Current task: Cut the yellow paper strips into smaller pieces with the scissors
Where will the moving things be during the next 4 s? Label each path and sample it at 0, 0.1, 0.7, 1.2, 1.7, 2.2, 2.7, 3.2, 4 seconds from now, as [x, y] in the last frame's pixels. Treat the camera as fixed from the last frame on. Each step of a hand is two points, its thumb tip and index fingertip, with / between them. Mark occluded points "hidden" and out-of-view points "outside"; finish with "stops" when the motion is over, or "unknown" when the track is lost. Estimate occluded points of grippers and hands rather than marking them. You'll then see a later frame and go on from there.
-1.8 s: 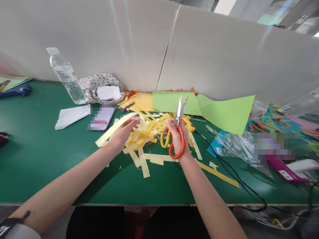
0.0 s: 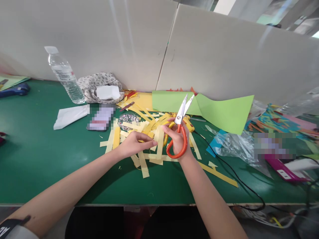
scissors with orange and yellow handles: [177, 125] [177, 125] [176, 126] [167, 128] stops
pale yellow paper strip: [159, 142] [160, 142] [159, 142] [152, 132] [152, 132] [153, 131] [154, 130] [154, 131] [152, 145]
left hand: [156, 143]/[157, 145] [157, 146]/[156, 146] [157, 146]/[157, 148] [153, 135]/[150, 135] [154, 139]/[145, 133] [155, 141]/[147, 135] [155, 139]/[146, 135] [155, 140]/[146, 135] [145, 134]/[150, 135]
right hand: [164, 126]/[169, 121] [163, 127]/[168, 122] [162, 126]/[166, 122] [155, 133]/[158, 127] [154, 133]/[159, 127] [154, 133]/[160, 128] stops

